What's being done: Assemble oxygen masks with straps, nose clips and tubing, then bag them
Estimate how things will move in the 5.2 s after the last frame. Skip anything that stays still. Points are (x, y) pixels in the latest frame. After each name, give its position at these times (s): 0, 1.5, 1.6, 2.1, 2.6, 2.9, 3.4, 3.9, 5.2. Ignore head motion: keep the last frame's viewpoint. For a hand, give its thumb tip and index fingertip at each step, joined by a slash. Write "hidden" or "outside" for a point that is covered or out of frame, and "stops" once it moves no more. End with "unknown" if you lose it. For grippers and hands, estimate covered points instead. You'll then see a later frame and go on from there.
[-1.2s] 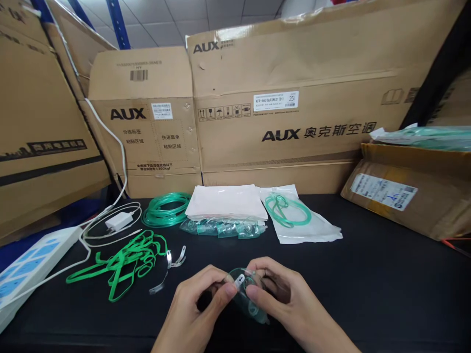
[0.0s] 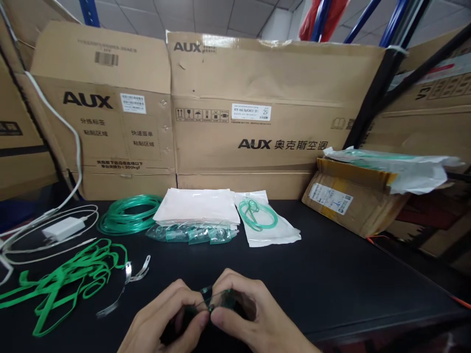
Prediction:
clear green oxygen mask: (213, 302) (203, 327) (203, 322) (203, 322) (204, 331) (211, 326) (214, 316) stops
left hand: (206, 310)/(203, 320) (201, 322)/(199, 341) (200, 321)/(197, 337) (196, 329)/(197, 346) (202, 332)/(200, 327) (194, 321)/(206, 331) (195, 325)/(213, 327) (196, 328)/(210, 330) (196, 330)/(208, 336)
right hand: (205, 315)/(213, 319) (201, 338)/(205, 344) (204, 326)/(202, 336) (201, 344)/(205, 351) (202, 351)/(211, 351) (207, 350)/(216, 352) (214, 328)/(211, 338) (219, 327)/(209, 338) (217, 332)/(211, 348)

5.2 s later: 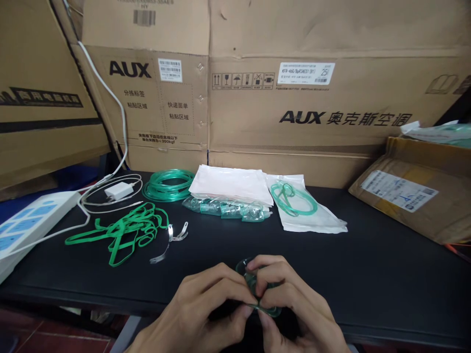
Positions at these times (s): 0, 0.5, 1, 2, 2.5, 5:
clear green oxygen mask: (257, 288) (257, 285) (257, 287) (250, 292) (251, 292) (236, 261)
left hand: (240, 296)/(255, 305) (239, 290)/(256, 299) (238, 294)/(257, 305) (229, 295)/(247, 318) (231, 295)/(247, 316) (134, 185)/(134, 192)
right hand: (261, 304)/(261, 317) (269, 301)/(261, 311) (271, 317)/(259, 324) (253, 311)/(256, 318) (254, 314)/(251, 323) unknown

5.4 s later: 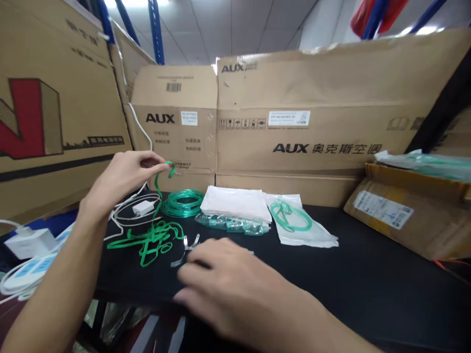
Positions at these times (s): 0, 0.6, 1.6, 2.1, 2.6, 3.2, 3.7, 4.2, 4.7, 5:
clear green oxygen mask: (238, 261) (238, 261) (238, 261) (238, 261) (246, 258) (258, 257) (256, 264) stops
green elastic strap: (160, 186) (246, 214) (235, 251) (245, 260) (235, 263) (237, 267) (239, 270) (241, 274) stops
left hand: (172, 162)/(167, 170) (243, 215)/(243, 217) (222, 252)/(223, 248) (244, 262)/(246, 247) (233, 254)/(240, 256) (237, 261)/(236, 264) (241, 267)/(242, 265) (241, 265)/(245, 264) (242, 267)/(246, 265) (245, 273)/(250, 270)

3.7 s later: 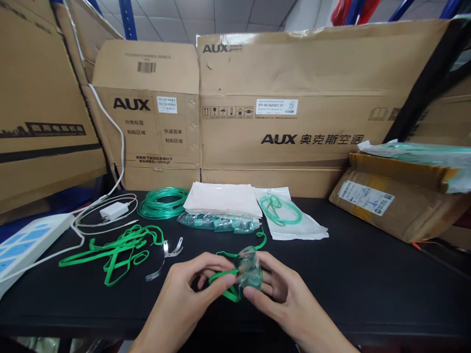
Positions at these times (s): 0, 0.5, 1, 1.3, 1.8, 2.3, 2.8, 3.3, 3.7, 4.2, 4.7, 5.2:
clear green oxygen mask: (249, 271) (248, 272) (247, 272) (247, 271) (243, 278) (242, 292) (239, 281) (238, 290) (240, 285) (259, 290) (259, 274) (250, 289)
green elastic strap: (229, 278) (231, 284) (232, 285) (233, 285) (237, 290) (241, 289) (235, 280) (222, 299) (232, 270) (232, 280) (240, 303) (243, 310)
left hand: (231, 275)/(232, 272) (231, 273)/(235, 271) (231, 275)/(237, 272) (235, 282)/(242, 278) (239, 284)/(241, 281) (229, 288)/(240, 280) (228, 286)/(238, 276) (231, 246)/(233, 248) (254, 237)/(259, 235) (230, 243)/(228, 248) (230, 268)/(233, 273) (229, 264)/(226, 259)
right hand: (242, 289)/(238, 265) (242, 292)/(237, 264) (240, 293)/(234, 261) (240, 292)/(234, 251) (253, 281)/(244, 281) (259, 276)/(254, 285) (256, 270)/(258, 258) (239, 298)/(234, 259) (242, 304)/(232, 263) (260, 310)/(251, 258) (258, 279)/(254, 253) (249, 309)/(245, 270)

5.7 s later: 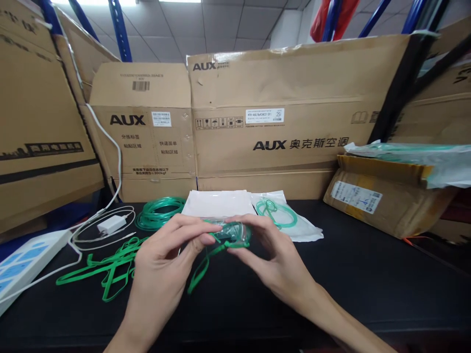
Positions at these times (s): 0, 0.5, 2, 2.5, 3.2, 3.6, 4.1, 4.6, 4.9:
clear green oxygen mask: (234, 234) (249, 266) (249, 282) (245, 284) (243, 287) (238, 276) (244, 271) (270, 255) (270, 269)
green elastic strap: (203, 265) (228, 273) (230, 279) (230, 282) (217, 322) (215, 332) (245, 318) (236, 282) (230, 285)
left hand: (215, 235)/(221, 235) (225, 262)/(233, 261) (238, 285)/(243, 269) (231, 287)/(236, 282) (233, 279)/(229, 284) (231, 264)/(231, 240) (230, 274)/(237, 276) (216, 278)/(227, 249) (203, 278)/(208, 275)
right hand: (232, 253)/(233, 226) (241, 281)/(246, 253) (250, 271)/(246, 280) (254, 272)/(248, 282) (251, 286)/(250, 278) (235, 279)/(238, 260) (241, 285)/(243, 257) (264, 261)/(262, 240) (265, 274)/(260, 249)

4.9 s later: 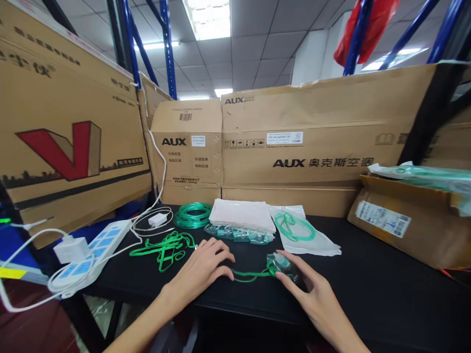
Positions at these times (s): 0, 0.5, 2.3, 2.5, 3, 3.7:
clear green oxygen mask: (281, 267) hidden (280, 273) (280, 273) (281, 272) (361, 275)
green elastic strap: (249, 275) hidden (245, 271) (245, 271) (245, 271) (315, 268)
coiled green tubing: hidden hidden (191, 209) (193, 203) (195, 173) (251, 263)
left hand: (227, 267)/(231, 265) (291, 279)/(300, 268) (188, 201)/(185, 197) (186, 194)/(183, 191) (188, 162)/(185, 165) (237, 244)/(233, 247)
right hand: (277, 269)/(274, 251) (272, 265)/(268, 251) (277, 273)/(274, 261) (277, 274)/(274, 261) (277, 274)/(274, 260) (345, 261)/(351, 263)

